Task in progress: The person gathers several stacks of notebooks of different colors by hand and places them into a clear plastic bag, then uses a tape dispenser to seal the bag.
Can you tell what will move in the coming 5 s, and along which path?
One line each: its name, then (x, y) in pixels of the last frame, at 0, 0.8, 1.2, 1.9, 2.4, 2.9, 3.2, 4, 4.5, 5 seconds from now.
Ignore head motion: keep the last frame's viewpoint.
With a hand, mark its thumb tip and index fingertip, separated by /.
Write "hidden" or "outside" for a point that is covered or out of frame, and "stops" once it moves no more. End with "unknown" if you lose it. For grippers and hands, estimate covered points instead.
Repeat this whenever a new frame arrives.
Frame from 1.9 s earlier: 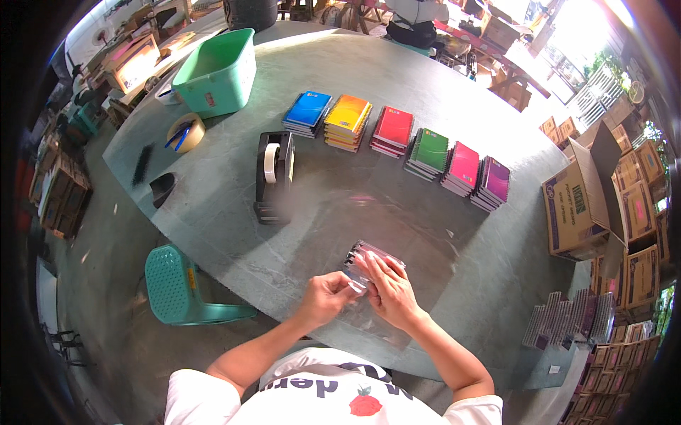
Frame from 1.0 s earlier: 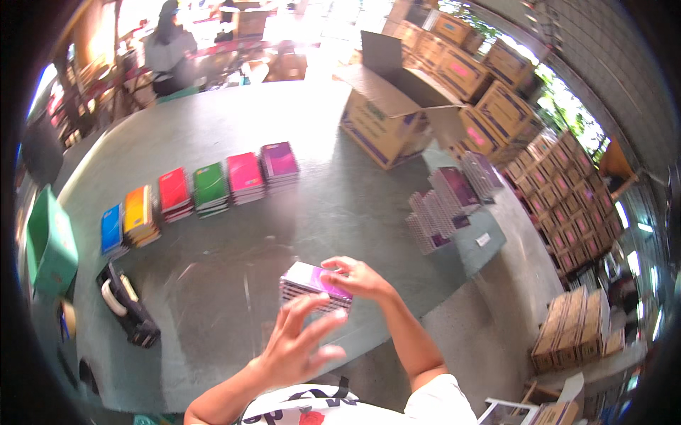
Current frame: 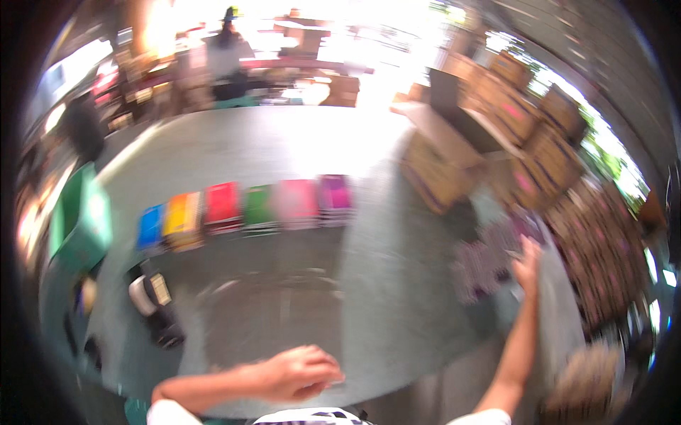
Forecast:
stack of mixed-color spiral notebooks: (151, 225) (151, 232) (233, 233) (227, 277) (248, 280) (280, 279) (301, 274) (306, 271) (313, 270) (337, 271)
left hand: (320, 385)/(334, 377) (147, 238)/(133, 237) (212, 237)/(207, 224) (182, 239)/(182, 234) (220, 225)/(220, 221) (257, 234)/(268, 223) (274, 237)/(278, 227) (293, 222)/(293, 213) (292, 233)/(297, 227) (332, 217)/(333, 212)
right hand: (514, 261)/(520, 234) (368, 244)/(366, 224) (239, 233)/(234, 234) (231, 275)/(231, 271) (258, 281)/(253, 275) (292, 270)/(283, 273) (320, 261)/(306, 264) (320, 276)/(312, 272) (329, 261)/(316, 263) (364, 261)/(341, 265)

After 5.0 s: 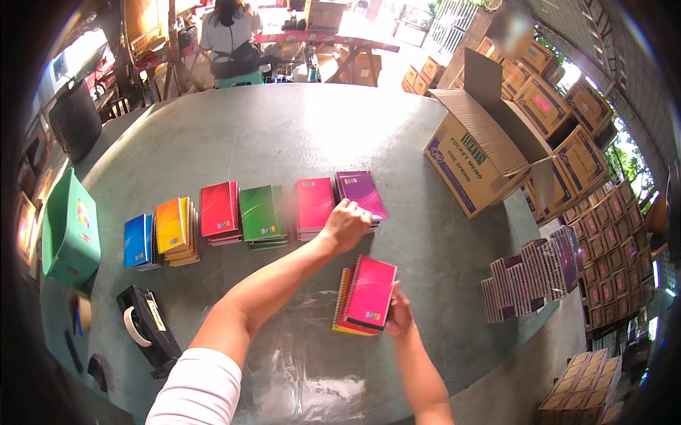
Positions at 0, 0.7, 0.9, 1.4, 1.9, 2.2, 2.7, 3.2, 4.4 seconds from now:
stack of mixed-color spiral notebooks: (365, 295) (365, 296) (365, 300) (366, 307) (357, 308) (353, 316) (360, 328) (364, 333) (272, 386)
left hand: (360, 227)/(361, 220) (317, 218)/(319, 206) (309, 227)/(311, 219) (325, 235)/(336, 225) (338, 229)/(340, 214) (364, 218)/(373, 211) (377, 298)/(384, 302) (372, 210)/(369, 188) (282, 406)/(247, 368)
right hand: (396, 281)/(368, 282) (381, 296)/(370, 295) (382, 296)/(370, 296) (395, 287)/(366, 292) (369, 306)/(357, 304) (377, 304)/(353, 304) (390, 322)/(371, 316) (380, 334)/(363, 325) (285, 413)/(294, 354)

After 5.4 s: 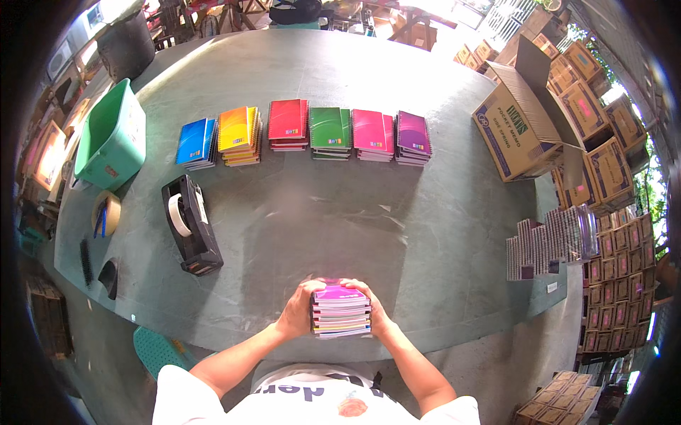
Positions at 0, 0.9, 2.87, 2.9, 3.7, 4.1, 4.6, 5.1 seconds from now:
stack of mixed-color spiral notebooks: (340, 308) (327, 275) (318, 275) (319, 276) (326, 253) (322, 268) (320, 271) (319, 276)
clear plastic bag: (325, 260) (325, 260) (303, 284) (301, 285) (314, 286) (331, 284) (337, 284) (310, 301)
left hand: (328, 315)/(322, 288) (328, 308)/(317, 288) (288, 250)/(295, 240) (281, 253)/(284, 243) (338, 289)/(329, 286) (330, 297)/(320, 296) (332, 301)/(319, 298) (184, 249)/(189, 258)
right hand: (340, 315)/(346, 286) (372, 270)/(376, 254) (320, 307)/(322, 274) (321, 307)/(322, 272) (323, 296)/(323, 261) (322, 235)/(321, 215) (339, 286)/(317, 267) (335, 292)/(334, 284)

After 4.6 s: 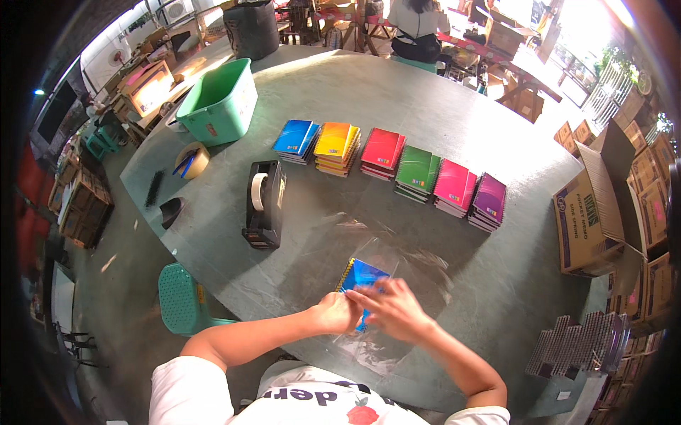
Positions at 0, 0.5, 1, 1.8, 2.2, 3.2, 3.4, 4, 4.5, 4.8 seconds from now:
stack of mixed-color spiral notebooks: (362, 289) (359, 293) (362, 294) (375, 288) (363, 304) (363, 303) (367, 305) (367, 297) stops
left hand: (359, 321)/(349, 313) (253, 218)/(253, 228) (271, 251)/(264, 251) (357, 305)/(360, 263) (346, 315)/(349, 274) (362, 298)/(368, 282) (358, 298)/(368, 289) (260, 224)/(255, 227) (255, 248)/(254, 251) (306, 274)/(310, 288)
right hand: (371, 309)/(360, 283) (365, 313)/(369, 306) (362, 311)/(379, 275) (364, 316)/(390, 290) (361, 328)/(397, 307) (373, 308)/(382, 291) (377, 302)/(380, 292) (369, 328)/(363, 314) (376, 324)/(367, 314) (374, 330)/(367, 312)

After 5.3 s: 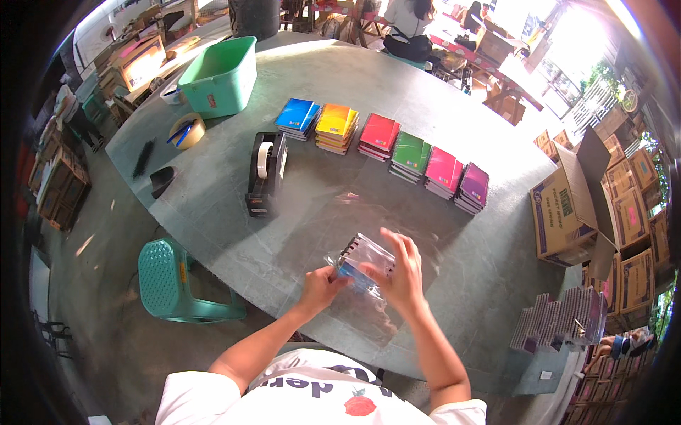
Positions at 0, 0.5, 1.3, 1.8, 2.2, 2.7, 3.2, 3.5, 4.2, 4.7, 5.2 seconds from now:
stack of mixed-color spiral notebooks: (366, 263) (361, 243) (370, 246) (365, 247) (369, 250) (356, 249) (352, 230) (362, 238) (351, 246) (327, 252) (319, 255)
clear plastic bag: (363, 268) (349, 242) (372, 246) (358, 255) (362, 256) (352, 254) (352, 230) (362, 238) (351, 246) (327, 252) (319, 255)
left hand: (356, 280)/(339, 286) (358, 299)/(359, 272) (341, 279)/(370, 260) (343, 263)/(350, 260) (348, 262)/(357, 258) (334, 247)/(346, 231) (344, 285)/(359, 230) (348, 265)/(363, 247) (334, 292)/(341, 282) (257, 179)/(254, 187) (247, 215)/(243, 219)
right hand: (368, 266)/(377, 242) (383, 283)/(393, 234) (353, 296)/(372, 280) (356, 291)/(352, 271) (350, 293)/(347, 275) (352, 296)/(351, 280) (346, 282)/(355, 276) (358, 272)/(372, 256) (358, 288)/(348, 263) (351, 286)/(338, 269) (352, 283)/(342, 260)

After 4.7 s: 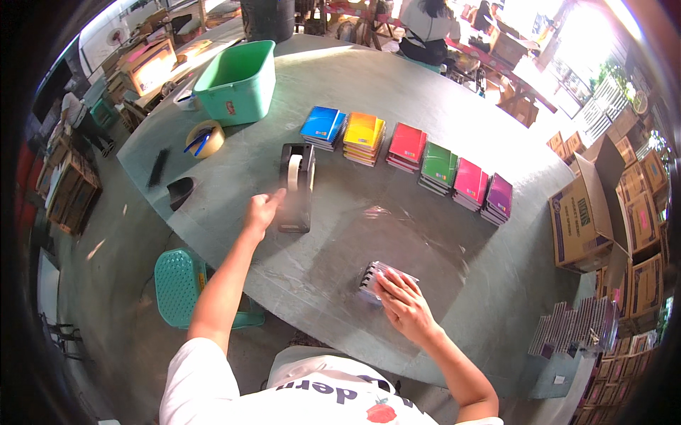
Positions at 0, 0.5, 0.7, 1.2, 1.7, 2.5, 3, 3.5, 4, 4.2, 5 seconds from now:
stack of mixed-color spiral notebooks: (385, 283) (384, 285) (391, 283) (391, 283) (494, 324) (528, 326) (536, 315) (542, 292) stops
clear plastic bag: (385, 283) (384, 285) (391, 283) (391, 283) (494, 324) (528, 326) (536, 315) (542, 292) stops
blue spiral notebook: (320, 122) (320, 122) (320, 122) (320, 122) (320, 122) (320, 122) (317, 124) (316, 121) (393, 207) (400, 212) (407, 228)
yellow spiral notebook: (362, 130) (362, 130) (362, 130) (362, 130) (362, 130) (362, 130) (362, 130) (362, 130) (359, 137) (410, 159) (423, 211)
left hand: (287, 193)/(284, 200) (277, 230)/(273, 233) (343, 271)/(341, 278) (365, 299)/(352, 277) (438, 369)/(471, 357) (382, 266)/(400, 253) (328, 118)/(316, 117) (327, 113)/(314, 114) (352, 151)/(357, 141) (382, 152)/(388, 152) (414, 183)/(414, 180)
right hand: (387, 303)/(375, 287) (389, 299)/(381, 279) (390, 298)/(384, 276) (380, 292)/(392, 260) (487, 320)/(480, 313) (507, 334)/(533, 331) (523, 321)/(546, 317) (395, 263)/(407, 237) (408, 197)/(400, 197) (435, 197)/(406, 197) (460, 220)/(429, 207)

